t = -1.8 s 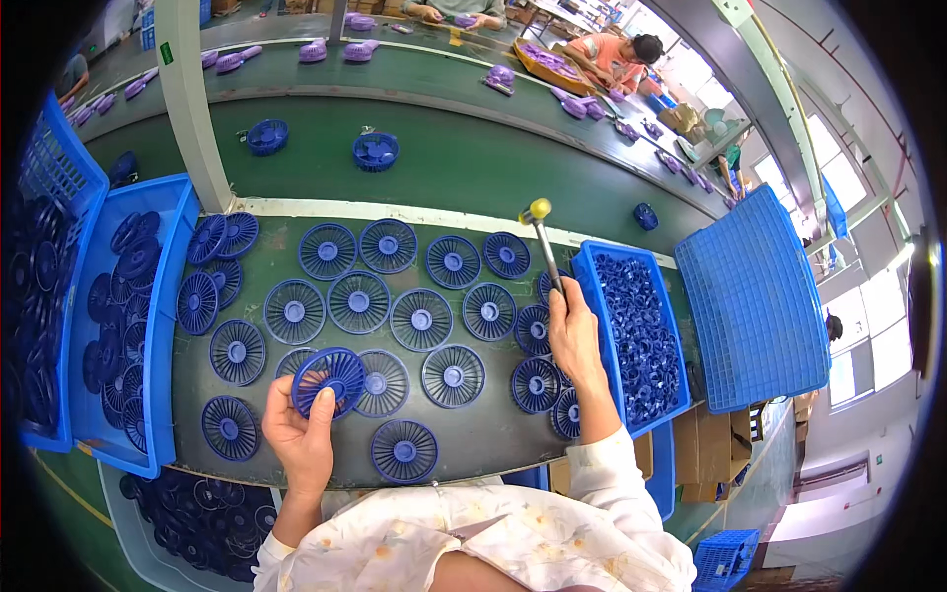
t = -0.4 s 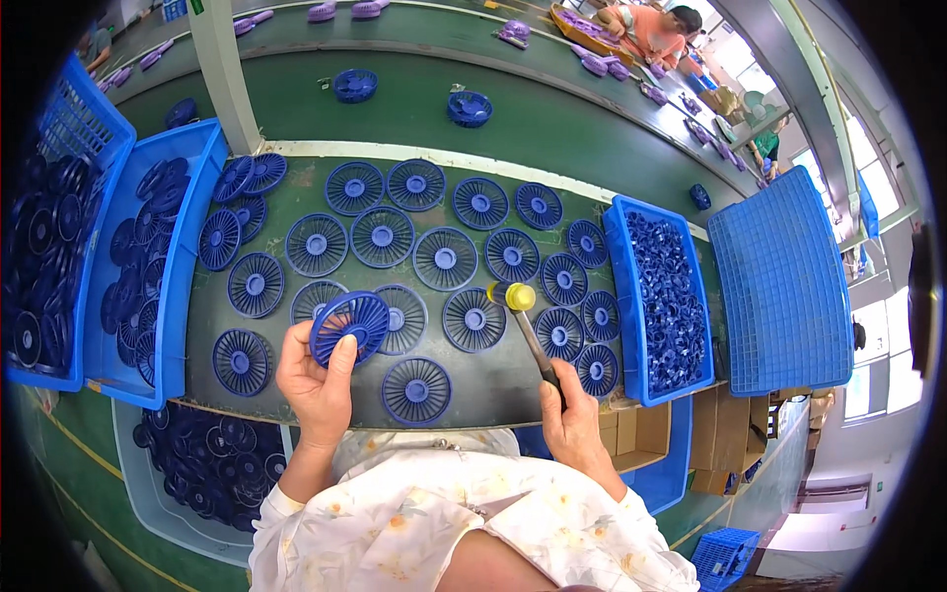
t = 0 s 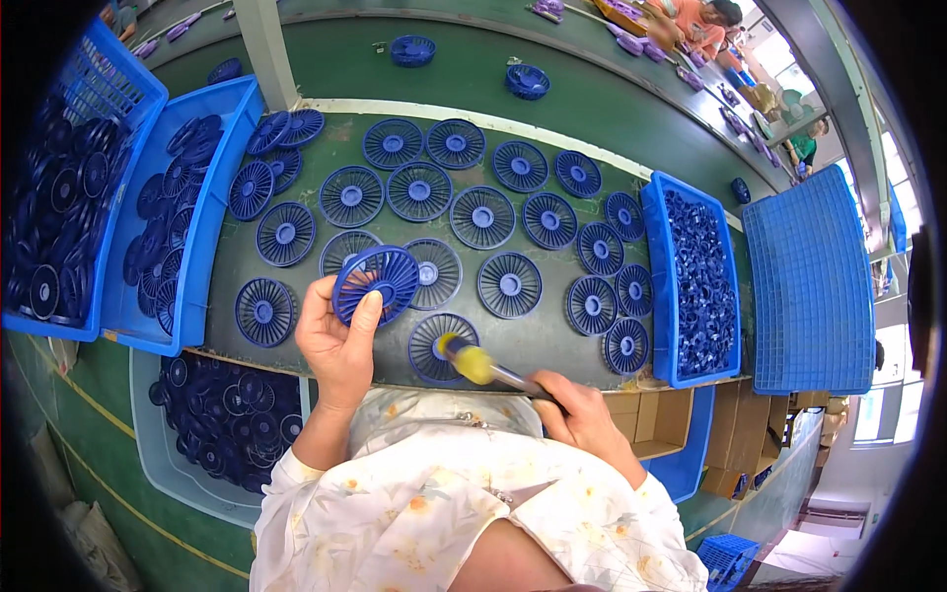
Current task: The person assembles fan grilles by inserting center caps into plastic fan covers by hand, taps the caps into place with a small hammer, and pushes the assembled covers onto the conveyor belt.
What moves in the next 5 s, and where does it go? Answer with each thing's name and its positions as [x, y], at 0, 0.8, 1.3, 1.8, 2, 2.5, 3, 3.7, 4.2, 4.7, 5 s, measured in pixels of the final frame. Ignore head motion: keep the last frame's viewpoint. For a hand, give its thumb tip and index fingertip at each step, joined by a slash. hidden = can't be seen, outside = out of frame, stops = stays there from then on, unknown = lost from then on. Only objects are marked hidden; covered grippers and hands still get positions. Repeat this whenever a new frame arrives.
small yellow-headed hammer: [503, 376] [590, 341] [527, 375] [545, 344] [570, 190] [562, 155] [526, 246] [533, 246] [480, 307] [527, 138] [490, 156]
blue round fan cover: [376, 286] [471, 350] [487, 347] stops
blue round fan cover: [442, 349] [548, 316] stops
left hand: [376, 298]/[358, 283] [456, 375]/[472, 360] [464, 383]/[453, 368] [449, 358]/[441, 348] [441, 348]/[438, 331] [421, 341]/[421, 335] [420, 339]/[422, 331] [430, 336]/[416, 291] [427, 332]/[399, 275] stops
right hand: [536, 403]/[535, 381] [600, 382]/[607, 368] [550, 413]/[555, 394] [564, 379]/[565, 360] [582, 248]/[583, 230] [571, 205]/[573, 199] [552, 288]/[555, 276] [556, 288]/[559, 279] [513, 340]/[515, 324] [539, 197]/[537, 187] [515, 187]/[519, 187]

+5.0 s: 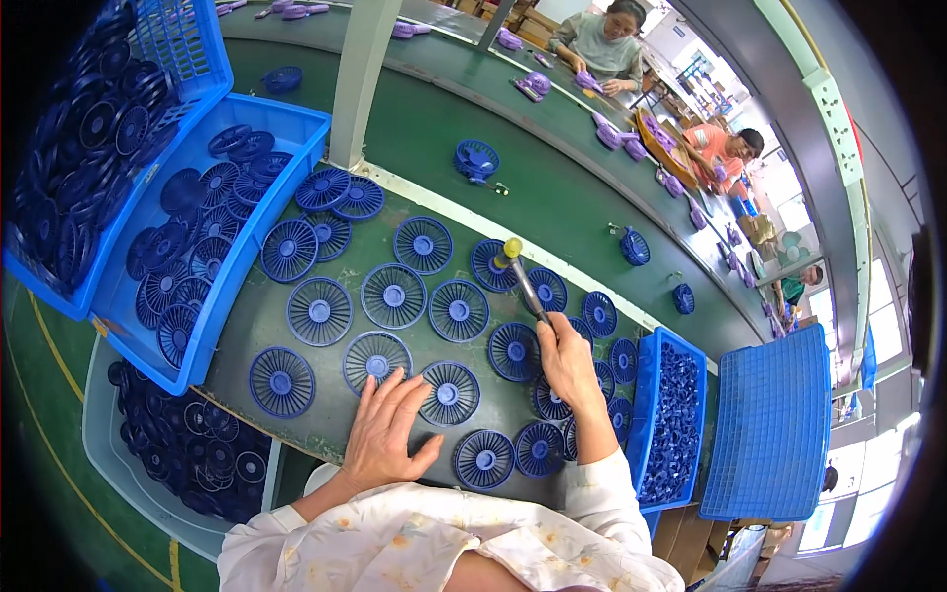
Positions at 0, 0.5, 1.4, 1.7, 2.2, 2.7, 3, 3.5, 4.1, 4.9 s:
small yellow-headed hammer: [528, 287] [521, 312] [458, 257] [455, 256] [427, 313] [438, 370] [439, 375] [353, 323] [348, 359] [389, 361]
left hand: [436, 440]/[426, 389] [435, 438]/[426, 389] [437, 435]/[425, 388] [436, 435]/[424, 389] [437, 434]/[425, 391] [438, 442]/[434, 432] [445, 449]/[435, 443] [444, 451]/[437, 444] [444, 454]/[440, 446] [440, 459]/[426, 454]
right hand: [544, 325]/[545, 322] [529, 362]/[531, 351] [485, 293]/[488, 289] [482, 293]/[486, 289] [461, 352]/[464, 342] [470, 405]/[470, 387] [469, 412]/[469, 394] [401, 355]/[405, 339] [393, 390]/[393, 370] [430, 400]/[431, 385]

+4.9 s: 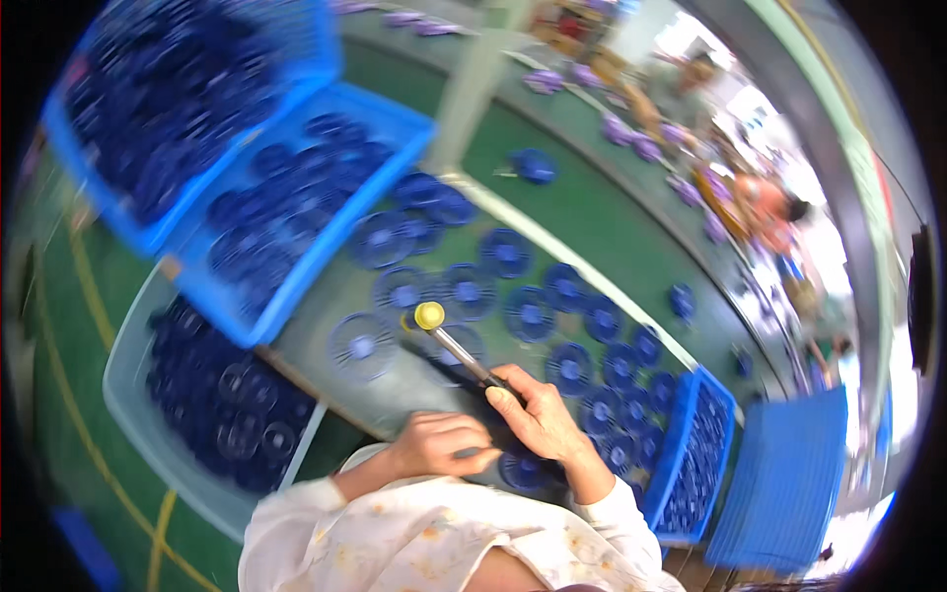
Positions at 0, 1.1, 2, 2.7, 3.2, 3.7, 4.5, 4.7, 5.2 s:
small yellow-headed hammer: [460, 352] [697, 489] stops
blue round fan cover: [525, 468] [525, 468] [525, 468] [542, 419] [554, 380] [667, 329] hidden hidden hidden
blue round fan cover: [361, 346] [393, 361] hidden hidden hidden hidden hidden hidden hidden
left hand: [488, 450]/[477, 444] [447, 425]/[449, 334] [566, 245]/[595, 225] [522, 462]/[545, 447] [539, 401]/[565, 359] [648, 349]/[668, 318] [630, 274]/[650, 236] [630, 265]/[647, 235] [532, 406]/[547, 378]
right hand: [492, 392]/[492, 381] [551, 505]/[609, 478] [630, 303]/[640, 291] [633, 311]/[640, 302] [623, 347]/[624, 342] [603, 340]/[613, 332] [609, 343]/[610, 337] [607, 344]/[608, 338] [626, 339]/[633, 336]

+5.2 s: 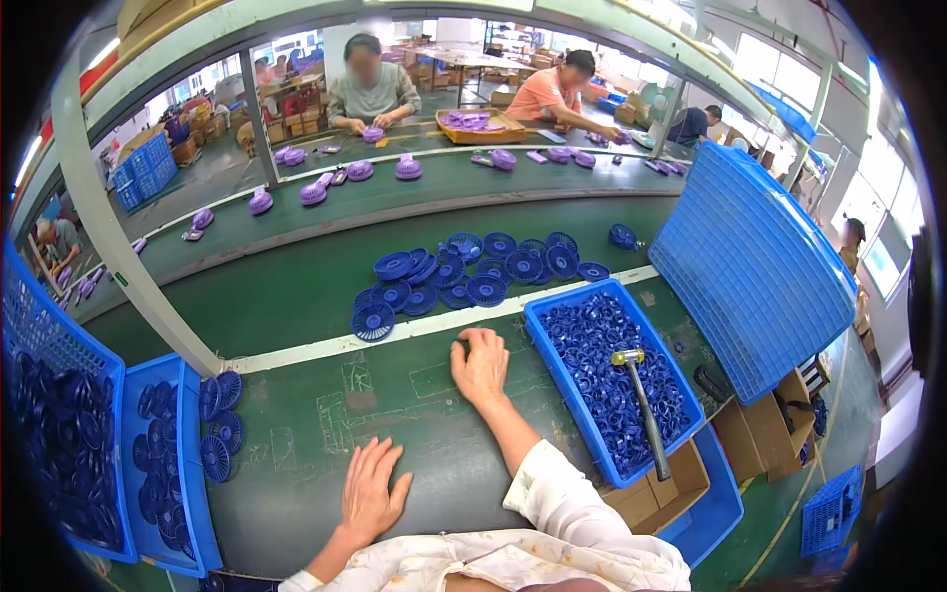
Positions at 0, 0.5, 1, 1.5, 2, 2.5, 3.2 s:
left hand: [409, 476]/[399, 448] [415, 390]/[399, 355] [403, 336]/[388, 319] [406, 339]/[390, 328] [408, 339]/[395, 334] [413, 381]/[402, 366] [409, 409]/[398, 392]
right hand: [455, 346]/[460, 336] [463, 352]/[477, 331] [619, 401]/[631, 391] [651, 368]/[663, 364] [652, 363]/[662, 362] [661, 359]/[670, 360] [670, 344]/[676, 353]

